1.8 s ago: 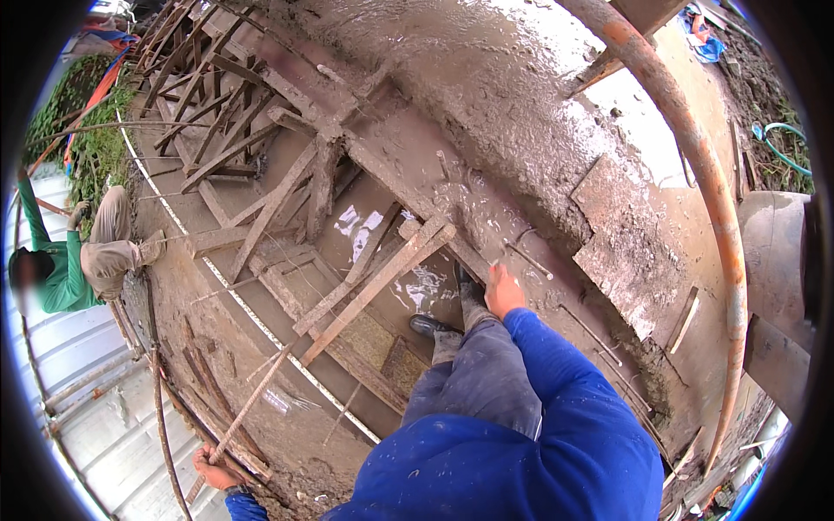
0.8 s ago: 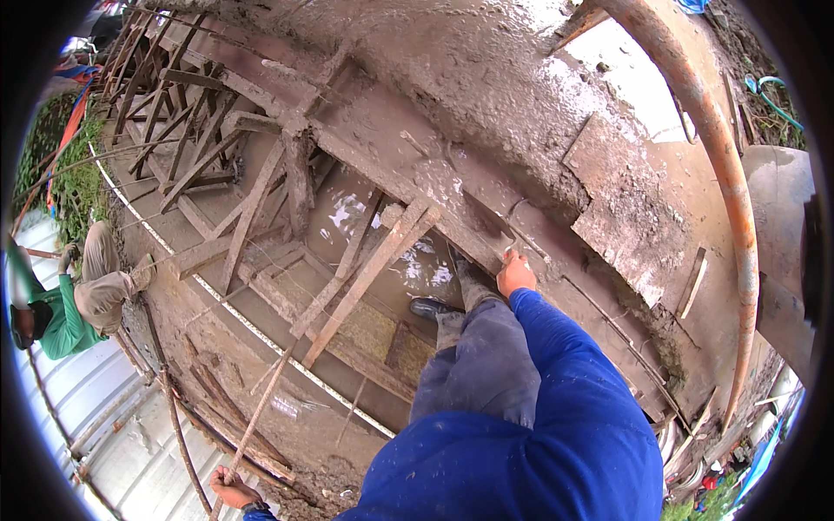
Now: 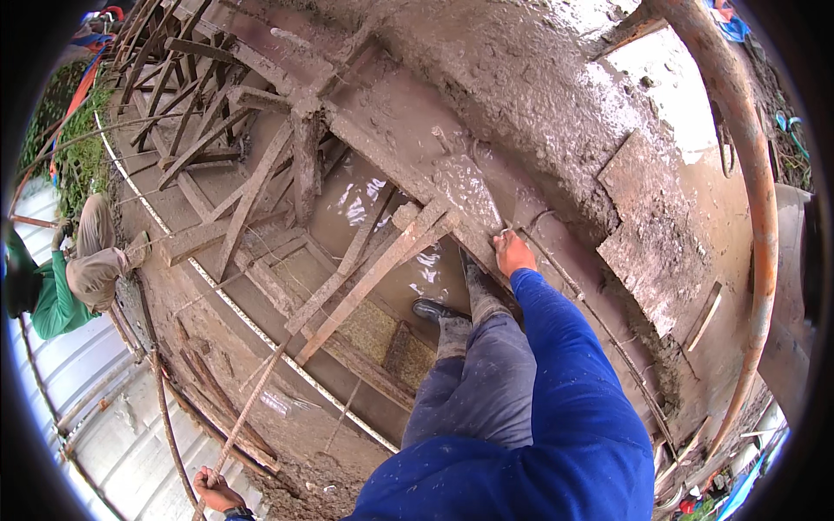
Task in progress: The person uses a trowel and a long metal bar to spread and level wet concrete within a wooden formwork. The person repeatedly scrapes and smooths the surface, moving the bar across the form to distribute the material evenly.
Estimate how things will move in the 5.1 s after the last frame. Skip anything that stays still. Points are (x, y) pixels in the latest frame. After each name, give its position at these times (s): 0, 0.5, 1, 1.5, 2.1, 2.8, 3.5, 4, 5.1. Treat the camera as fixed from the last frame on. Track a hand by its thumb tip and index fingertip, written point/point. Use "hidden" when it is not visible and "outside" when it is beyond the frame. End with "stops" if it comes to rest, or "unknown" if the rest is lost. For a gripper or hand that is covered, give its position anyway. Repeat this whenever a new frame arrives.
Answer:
pointed trowel with wooden handle: (472, 198) (471, 197) (468, 187) (471, 187) (497, 185) (497, 186) (486, 185) (464, 189) (363, 343)
long ribbed metal bar: (242, 417) (239, 424) (239, 426) (244, 434) (250, 433) (254, 431) (249, 435) (244, 456) (236, 485)
left hand: (196, 476)/(198, 473) (196, 480)/(199, 475) (194, 480)/(198, 474) (202, 488)/(208, 480) (211, 496)/(214, 486) (210, 495)/(212, 488) (216, 485)/(219, 479) (229, 485)/(228, 479) (229, 482)/(227, 480)
right hand: (499, 238)/(505, 238) (497, 234)/(502, 233) (487, 222)/(497, 223) (490, 221)/(498, 221) (520, 205)/(529, 200) (515, 214)/(522, 210) (524, 209)/(529, 209) (516, 202)/(529, 204) (389, 342)/(400, 337)

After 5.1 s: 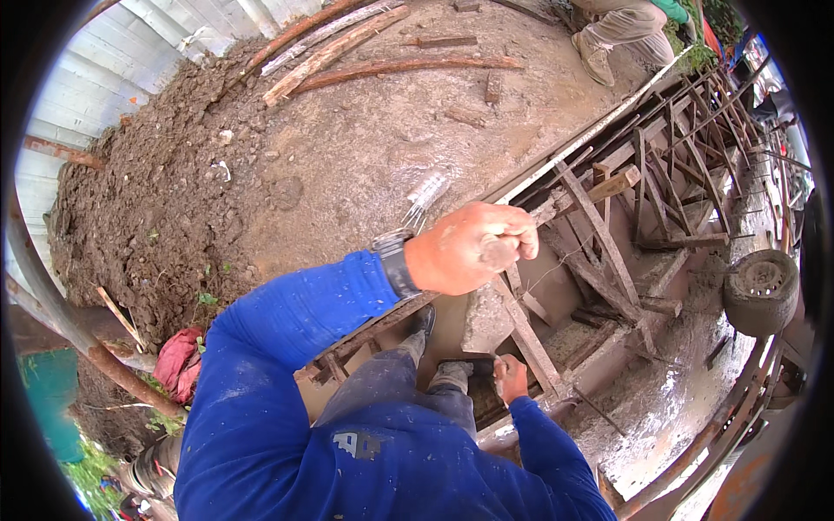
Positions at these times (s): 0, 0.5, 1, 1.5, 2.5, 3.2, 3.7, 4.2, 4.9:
pointed trowel with wooden handle: (487, 326) (450, 316) (426, 300) (436, 313) (554, 430) (547, 414) (553, 393) (544, 396) (536, 391)
long ribbed metal bar: (498, 251) (489, 246) (469, 233) (470, 235) (467, 214) (470, 225) (459, 217) (456, 220) (448, 213)
left hand: (508, 243)/(524, 255) (525, 232)/(535, 249) (522, 229)/(526, 249) (515, 226)/(528, 248) (424, 149)/(437, 150) (441, 179)/(452, 181) (430, 149)/(431, 157) (431, 163)/(437, 171) (423, 153)/(428, 161)
right hand: (498, 361)/(497, 367) (446, 346)/(451, 350) (428, 290)/(419, 293) (443, 307)/(432, 314) (537, 452)/(544, 451) (528, 441)/(535, 436) (531, 411)/(538, 407) (533, 407)/(531, 410) (519, 411)/(524, 409)

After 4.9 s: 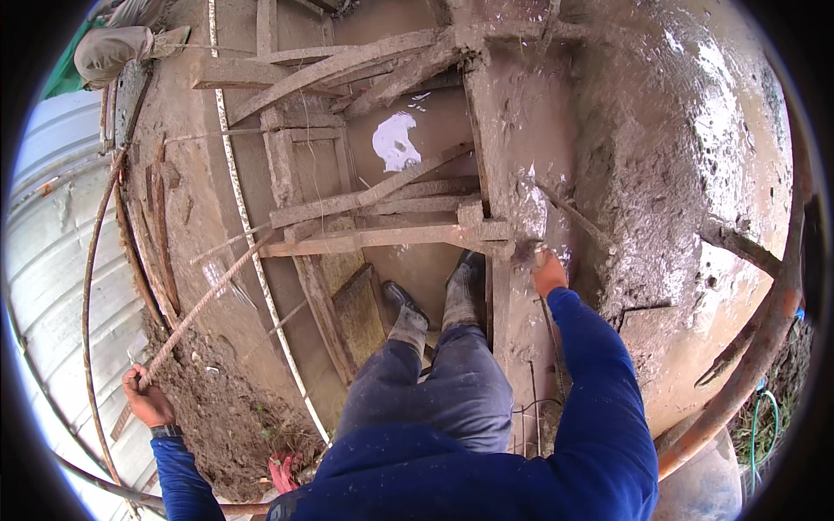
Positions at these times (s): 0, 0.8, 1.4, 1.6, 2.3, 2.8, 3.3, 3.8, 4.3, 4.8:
pointed trowel with wooden handle: (532, 228) (532, 232) (537, 226) (537, 223) (556, 244) (541, 244) (407, 261) (334, 294) (318, 318) (314, 329)
long ribbed metal bar: (189, 319) (188, 328) (188, 318) (192, 316) (188, 320) (168, 332) (137, 365) (140, 365) (145, 372) (149, 370)
left hand: (127, 377)/(131, 372) (128, 382)/(134, 378) (123, 377)/(129, 372) (123, 377)/(129, 371) (127, 373)/(133, 364) (133, 357)/(134, 349) (130, 354)/(131, 356) (135, 356)/(136, 361) (136, 357)/(137, 361) (143, 360)/(139, 363)
right hand: (535, 268)/(542, 257) (534, 270)/(545, 259) (541, 271)/(547, 260) (546, 275)/(553, 266) (573, 305)/(583, 290) (575, 317)/(583, 295) (469, 311)/(472, 296) (373, 333)/(375, 321) (303, 304)/(308, 298) (307, 333)/(312, 316)

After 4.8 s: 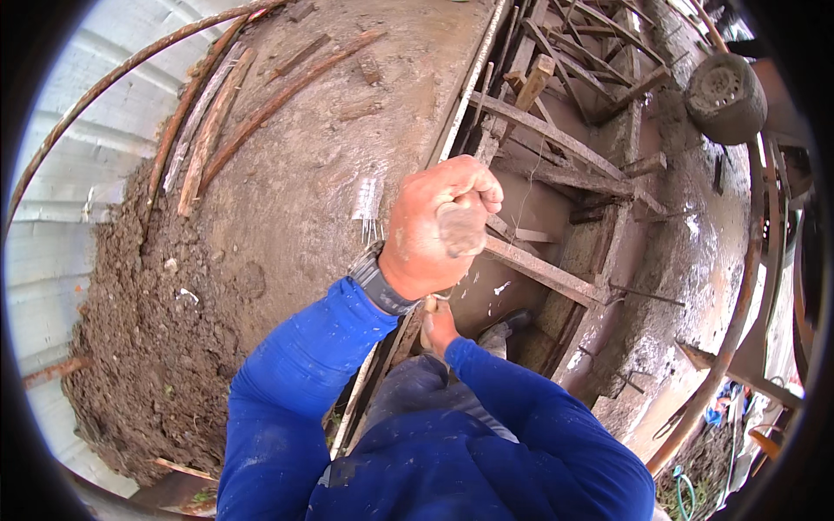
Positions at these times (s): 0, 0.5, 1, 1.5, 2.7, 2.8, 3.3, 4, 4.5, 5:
pointed trowel with wooden handle: (427, 313) (538, 305) (640, 339) (601, 323) (598, 305) (599, 301) (607, 310) (659, 289) (637, 249) (632, 243)
long ribbed metal bar: (460, 227) (437, 209) (431, 193) (374, 180) (361, 182) (360, 183) (360, 186) (367, 186) (360, 191) (350, 188)
left hand: (471, 205)/(483, 205) (442, 184)/(462, 182) (356, 144)/(373, 135) (267, 113)/(279, 114) (245, 110)/(256, 114) (246, 115)/(257, 120) (243, 126)/(255, 127) (249, 124)/(262, 127) (235, 136)/(248, 137) (223, 125)/(240, 120)
right hand: (420, 313)/(428, 300) (545, 358)/(545, 340) (642, 380)/(644, 367) (592, 355)/(598, 348) (585, 334)/(590, 329) (583, 328)/(588, 324) (592, 341)/(595, 334) (659, 317)/(657, 314) (629, 277)/(632, 273) (624, 266)/(627, 264)

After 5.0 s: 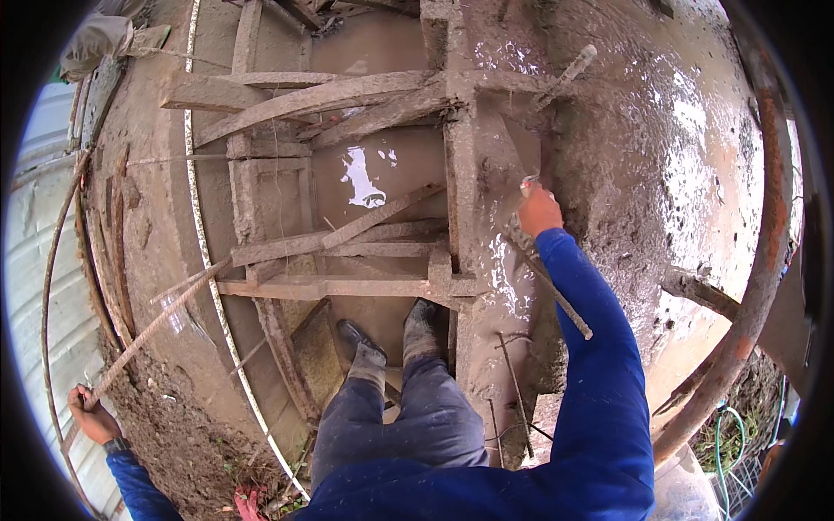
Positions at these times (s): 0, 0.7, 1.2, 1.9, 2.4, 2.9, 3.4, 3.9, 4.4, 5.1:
pointed trowel with wooden handle: (525, 154) (519, 167) (514, 168) (507, 168) (516, 170) (533, 175) (447, 143) (286, 282) (283, 346) (259, 346)
long ribbed metal bar: (145, 336) (143, 338) (145, 347) (135, 338) (135, 334) (136, 341) (112, 380) (94, 388) (85, 385) (90, 391)
left hand: (73, 397)/(74, 388) (74, 399)/(76, 392) (81, 407)/(83, 400) (66, 388)/(70, 380) (67, 381)/(69, 375) (79, 378)/(80, 370) (87, 385)/(88, 378) (84, 374)/(80, 375) (83, 387)/(82, 386) (88, 391)/(89, 395)
right hand: (524, 197)/(529, 189) (511, 208)/(518, 196) (516, 221)/(525, 207) (514, 229)/(523, 219) (541, 250)/(548, 236) (585, 273)/(592, 252) (587, 289)/(584, 247) (394, 373)/(389, 351) (337, 405)/(340, 393) (251, 341)/(256, 351)

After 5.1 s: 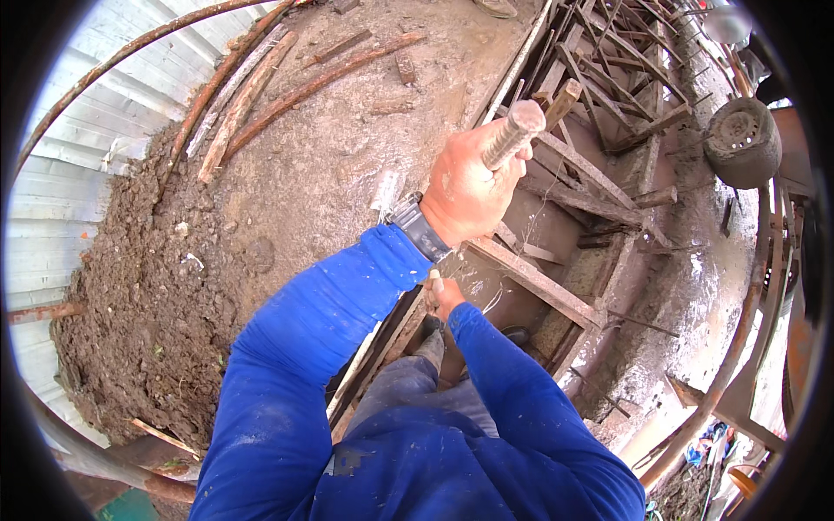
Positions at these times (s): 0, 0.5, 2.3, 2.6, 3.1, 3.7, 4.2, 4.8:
pointed trowel with wooden handle: (434, 283) (459, 302) (494, 333) (499, 333) (516, 346) (506, 327) (512, 337) (522, 334)
long ribbed metal bar: (495, 152) (514, 120) hidden (302, 303) (389, 303) (350, 329) (339, 316) (393, 291)
left hand: (506, 152)/(525, 161) (537, 136)/(558, 136) unknown
right hand: (429, 274)/(423, 286) (479, 348)/(476, 345) (526, 387)/(528, 374) (523, 385)/(525, 375) (536, 392)/(540, 379) (526, 384)/(530, 371) (519, 393)/(528, 378) (524, 377)/(528, 375)

